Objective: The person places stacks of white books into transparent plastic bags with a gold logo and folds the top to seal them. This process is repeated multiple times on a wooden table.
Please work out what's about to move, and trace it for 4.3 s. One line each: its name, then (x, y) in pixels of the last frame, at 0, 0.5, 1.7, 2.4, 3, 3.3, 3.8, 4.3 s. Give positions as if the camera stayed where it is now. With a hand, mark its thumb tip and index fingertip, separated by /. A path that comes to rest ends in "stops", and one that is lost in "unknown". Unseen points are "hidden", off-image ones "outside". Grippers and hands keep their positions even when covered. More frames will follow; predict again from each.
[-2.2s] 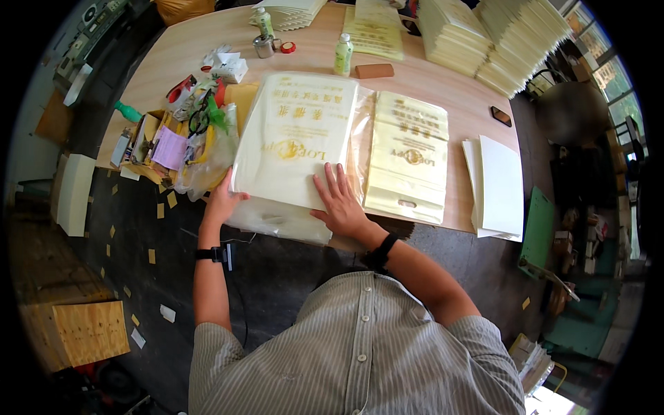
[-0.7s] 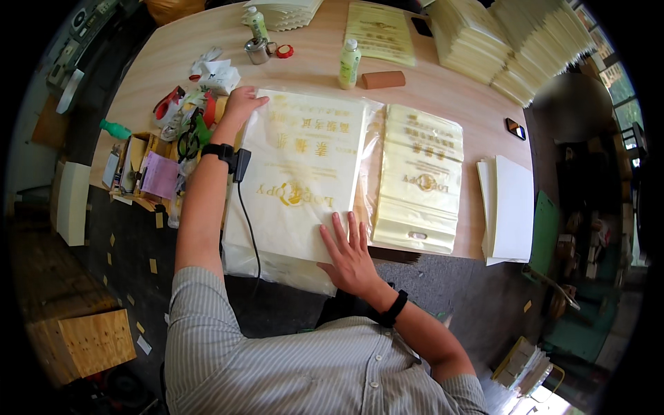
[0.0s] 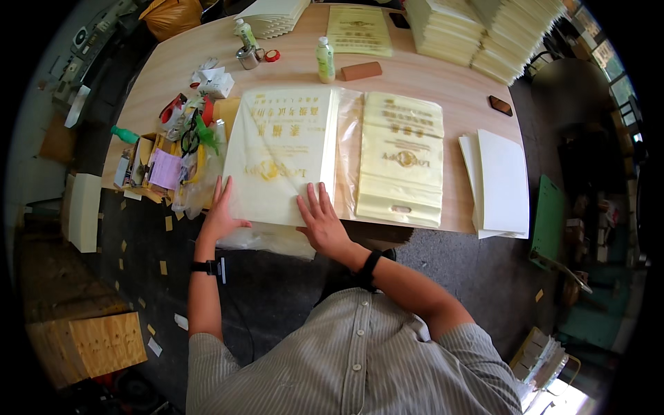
clear plastic bag with gold logo: (402, 158) (400, 158) (403, 157) (418, 150) (419, 169) (421, 162) (464, 69) (442, 57)
left hand: (251, 227)/(228, 177) (355, 247)/(356, 234) (414, 189)/(406, 188) (414, 147)/(410, 136) (402, 165)/(397, 157) (383, 165)/(384, 156) (422, 98)/(427, 88) (387, 138)/(396, 135)
right hand: (300, 231)/(299, 198) (412, 224)/(411, 218) (440, 204)/(441, 206) (459, 169)/(459, 172) (461, 176)/(466, 172) (478, 177)/(480, 171) (486, 125)/(483, 118) (475, 155)/(474, 141)

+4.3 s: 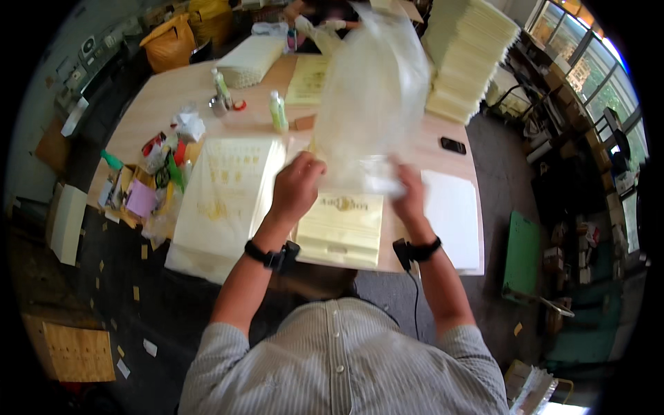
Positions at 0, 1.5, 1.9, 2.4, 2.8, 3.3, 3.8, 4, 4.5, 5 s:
clear plastic bag with gold logo: (371, 104) (348, 193) (343, 203) stops
bundle of white paper sheets: (451, 218) (451, 218) (452, 226) (459, 221) (472, 229) (451, 245) (479, 211) (492, 193) (481, 191) (458, 203)
left hand: (304, 183)/(311, 180) (315, 219)/(322, 210) (400, 275)/(404, 270) (417, 267)/(421, 263) (421, 268)/(430, 262) (407, 246)/(405, 244) (450, 230)/(444, 192) (468, 248)/(465, 205) (450, 252)/(457, 218) (454, 249)/(420, 208)
right hand: (400, 195)/(397, 181) (366, 231)/(372, 205) (446, 259)/(443, 254) (444, 260)/(439, 256) (488, 264)/(478, 268) (470, 262)/(465, 252) (493, 235)/(495, 213) (481, 235)/(488, 210) (468, 231)/(471, 213) (456, 243)/(459, 227)

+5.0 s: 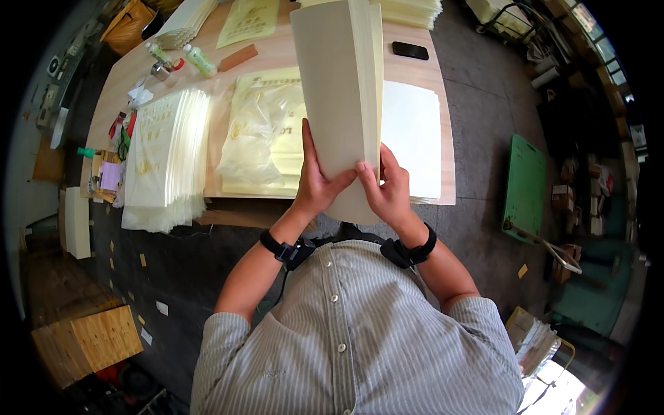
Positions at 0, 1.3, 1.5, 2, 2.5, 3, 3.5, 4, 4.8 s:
clear plastic bag with gold logo: (259, 133) (266, 142) (264, 136) (293, 139) (307, 120) (298, 121) (259, 140) (278, 152) (272, 157)
bundle of white paper sheets: (340, 104) (271, 215) (268, 206) (283, 147) (264, 131) (269, 137) (225, 152) (251, 160) (245, 165)
left hand: (358, 170)/(305, 120) (234, 153)/(235, 147) (240, 160)/(239, 159) (281, 252)/(282, 245) (251, 179)/(271, 167) (247, 182)/(269, 174) (217, 170)/(244, 163) (233, 182)/(253, 175) (228, 179)/(226, 178)
right hand: (361, 162)/(367, 138) (314, 269)/(316, 258) (308, 257)/(310, 247) (301, 202)/(306, 187) (298, 177)/(298, 166) (295, 140)/(310, 133) (249, 183)/(254, 176) (315, 206)/(331, 191) (316, 172)/(319, 164)

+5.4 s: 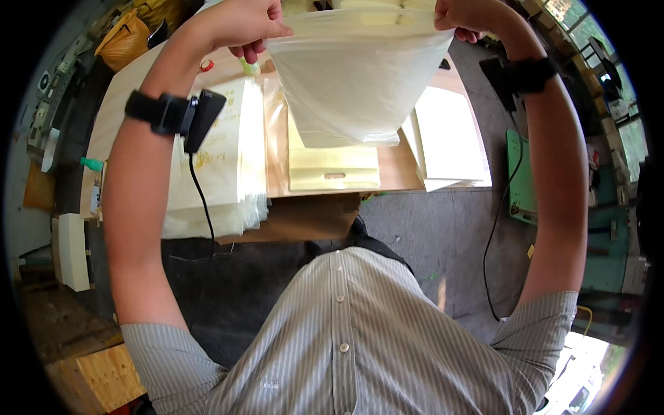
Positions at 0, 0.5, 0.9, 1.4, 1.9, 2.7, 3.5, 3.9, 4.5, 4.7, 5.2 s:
clear plastic bag with gold logo: (355, 78) (347, 53) (332, 57) outside (200, 157) (208, 153) (212, 157) (202, 154) (205, 154) (208, 162) (208, 156)
bundle of white paper sheets: (355, 88) (347, 66) (334, 72) (215, 0) (197, 147) (206, 145) (212, 152) (201, 148) (204, 148) stops
left hand: (285, 30)/(272, 31) (268, 29)/(261, 35) (237, 10)/(236, 20) (88, 32)/(97, 27) (171, 208)/(175, 203) (173, 187)/(170, 184) (175, 186)/(175, 180) (173, 197)/(170, 188) (176, 200)/(176, 194) (177, 201)/(176, 195) (186, 205)/(169, 199)
right hand: (445, 23)/(451, 26) (431, 7)/(431, 8) outside outside (242, 213)/(244, 211) (232, 197)/(225, 167) (232, 151)/(227, 132) (180, 80)/(182, 76) (178, 83)/(184, 87) (195, 103)/(194, 95) (237, 190)/(254, 153)

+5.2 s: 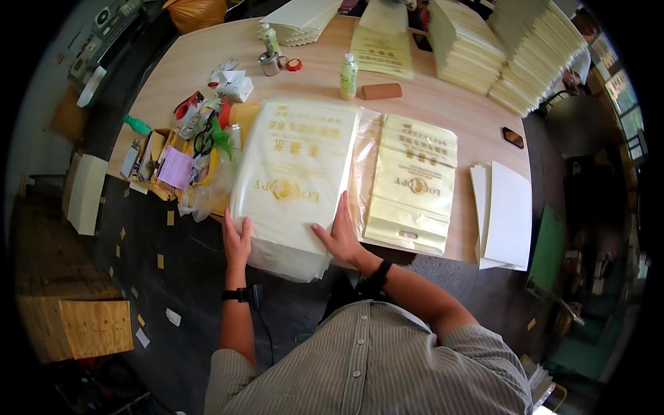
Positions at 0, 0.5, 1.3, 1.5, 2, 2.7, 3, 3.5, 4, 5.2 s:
clear plastic bag with gold logo: (412, 184) (412, 184) (416, 183) (421, 183) (430, 179) (428, 189) (423, 188) (432, 181) (443, 175) (513, 110)
left hand: (248, 220)/(227, 206) (236, 210)/(220, 199) (398, 252)/(400, 238) (406, 242)/(410, 234) (435, 212)/(429, 207) (432, 171)/(423, 170) (436, 175)/(431, 172) (423, 154)/(423, 157) (417, 167)/(419, 162) (470, 120)/(472, 116)
right hand: (315, 227)/(342, 193) (308, 211)/(331, 184) (429, 248)/(429, 246) (437, 235)/(438, 234) (441, 218)/(430, 222) (435, 224)/(430, 228) (432, 232)/(427, 243) (463, 195)/(462, 195) (477, 192)/(482, 194) (524, 175)/(530, 171)

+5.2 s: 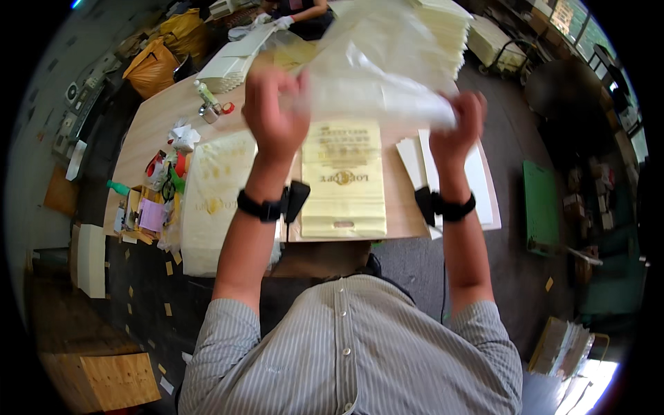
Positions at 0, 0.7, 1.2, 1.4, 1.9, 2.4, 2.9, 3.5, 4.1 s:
clear plastic bag with gold logo: (379, 67) (355, 173) (377, 154) (365, 151) (388, 196) (363, 175) (352, 179) stops
bundle of white paper sheets: (472, 182) (472, 182) (472, 182) (472, 182) (472, 182) (472, 182) (472, 182) (453, 180) (458, 180)
left hand: (311, 97)/(308, 93) (312, 178)/(313, 179) (353, 191)/(361, 186) (333, 211)/(329, 194) (355, 215)/(352, 200) (337, 205)/(342, 185) (414, 229)/(408, 213) (423, 222)/(409, 220) (440, 230)/(446, 213)
right hand: (423, 123)/(424, 116) (379, 197)/(387, 187) (380, 174)/(379, 168) (378, 192)/(377, 185) (414, 207)/(414, 200) (367, 196)/(377, 191) (470, 201)/(472, 197) (476, 213)/(480, 210) (485, 208)/(481, 211)

